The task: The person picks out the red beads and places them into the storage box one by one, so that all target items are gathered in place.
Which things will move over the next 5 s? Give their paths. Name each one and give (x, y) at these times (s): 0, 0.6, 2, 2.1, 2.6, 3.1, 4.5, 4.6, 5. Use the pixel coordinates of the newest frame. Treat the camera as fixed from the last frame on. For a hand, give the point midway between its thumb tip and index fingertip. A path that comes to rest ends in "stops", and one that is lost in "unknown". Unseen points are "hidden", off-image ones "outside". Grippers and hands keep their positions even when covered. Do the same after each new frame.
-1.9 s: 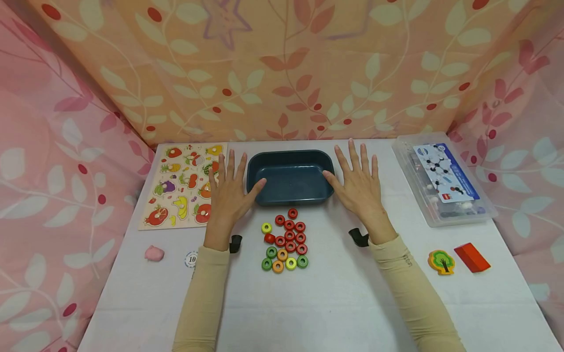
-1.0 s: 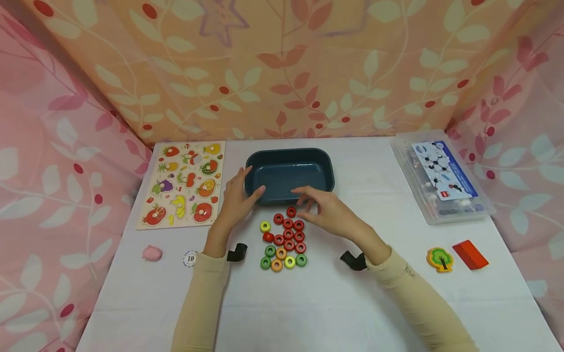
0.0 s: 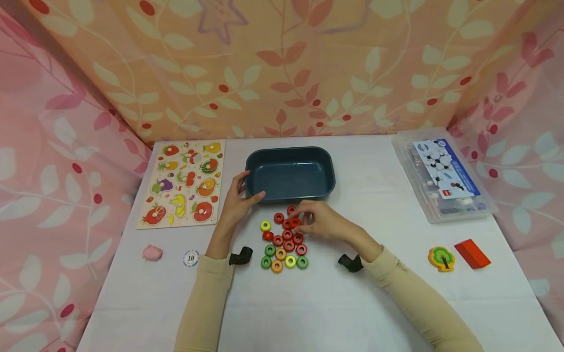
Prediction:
red ring bead: (295, 223) (283, 180) (258, 183) stops
red ring bead: (287, 224) (287, 224) (287, 224) (287, 224) (287, 224) (288, 223) (269, 176) (266, 176) (261, 176)
right hand: (291, 224) (278, 182) (273, 197) (274, 203) (281, 227) (282, 227) (264, 178) (264, 177) (267, 180)

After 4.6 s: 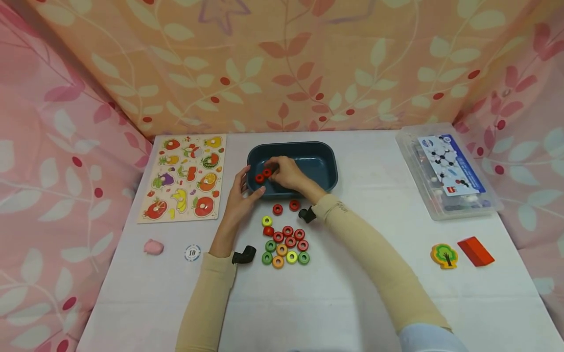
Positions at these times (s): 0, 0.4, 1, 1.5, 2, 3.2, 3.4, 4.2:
red ring bead: (299, 234) (299, 234) (299, 234) (299, 234) (297, 224) (286, 182) (280, 181) (266, 175)
right hand: (266, 172) (269, 176) (283, 210) (294, 234) (292, 225) (282, 183) (278, 181) (278, 186)

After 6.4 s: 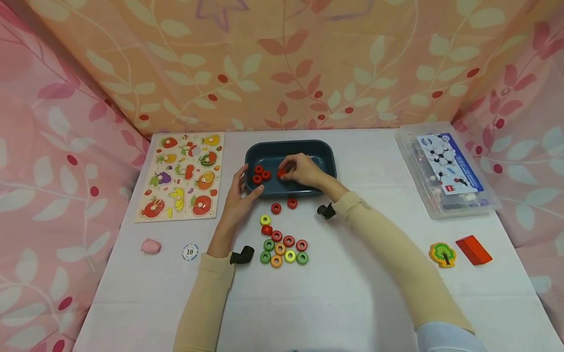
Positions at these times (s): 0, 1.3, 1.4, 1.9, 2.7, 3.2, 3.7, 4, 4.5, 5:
red ring bead: (282, 174) (267, 176) stops
red ring bead: (276, 208) (276, 208) (276, 208) (277, 217) (284, 217) (293, 179) (286, 174) (270, 171) stops
right hand: (279, 173) (282, 204) (282, 209) (278, 222) (280, 221) (289, 180) (283, 173) (278, 174) (279, 189) (282, 236)

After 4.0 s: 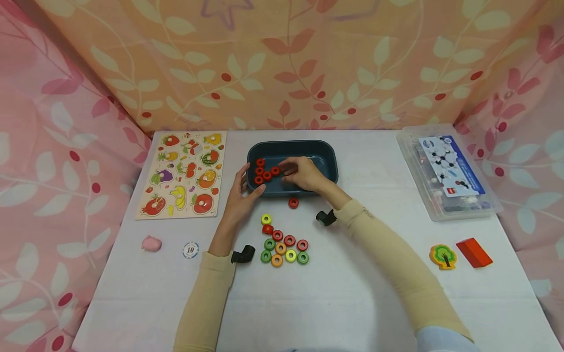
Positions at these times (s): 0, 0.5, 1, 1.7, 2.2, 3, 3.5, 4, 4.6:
red ring bead: (290, 241) (290, 241) (289, 240) (286, 226) (285, 183) (279, 177) (272, 168) stops
right hand: (279, 173) (281, 189) (283, 236) (278, 228) (280, 186) (276, 176) (276, 169) (265, 202) (262, 235)

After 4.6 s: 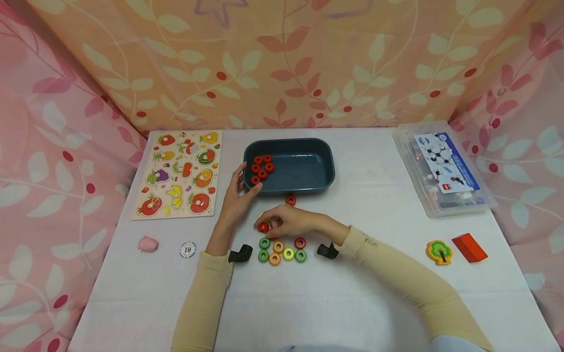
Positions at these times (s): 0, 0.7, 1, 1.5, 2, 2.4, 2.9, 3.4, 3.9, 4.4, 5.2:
red ring bead: (264, 227) (268, 228) (271, 216) (282, 173) (281, 177) (274, 174) stops
red ring bead: (276, 236) (276, 236) (276, 236) (276, 236) (276, 236) (276, 236) (276, 236) (276, 236) (278, 237) (276, 223) (288, 173)
right hand: (260, 234) (264, 232) (266, 220) (278, 177) (277, 178) (275, 176) (279, 174) (273, 211) (276, 239) (274, 226) (284, 173)

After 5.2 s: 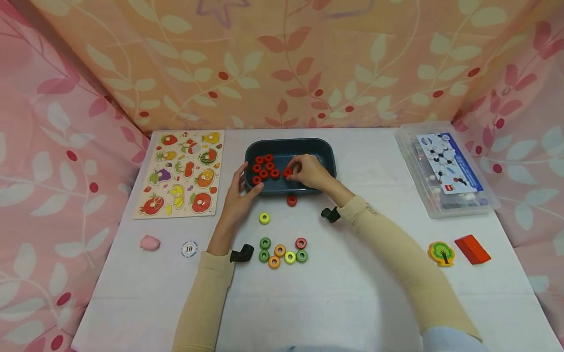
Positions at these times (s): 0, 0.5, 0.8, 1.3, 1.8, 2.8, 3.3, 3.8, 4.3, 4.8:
red ring bead: (288, 173) (278, 164) stops
red ring bead: (301, 242) (301, 242) (301, 242) (301, 242) (299, 240) (288, 177) (280, 171) stops
red ring bead: (292, 200) (292, 200) (292, 200) (292, 200) (292, 200) (292, 200) (292, 200) (292, 202) (292, 204) (300, 214)
right hand: (285, 173) (287, 170) (286, 179) (293, 230) (298, 244) (286, 177) (283, 176) (277, 201) (288, 214) (296, 217)

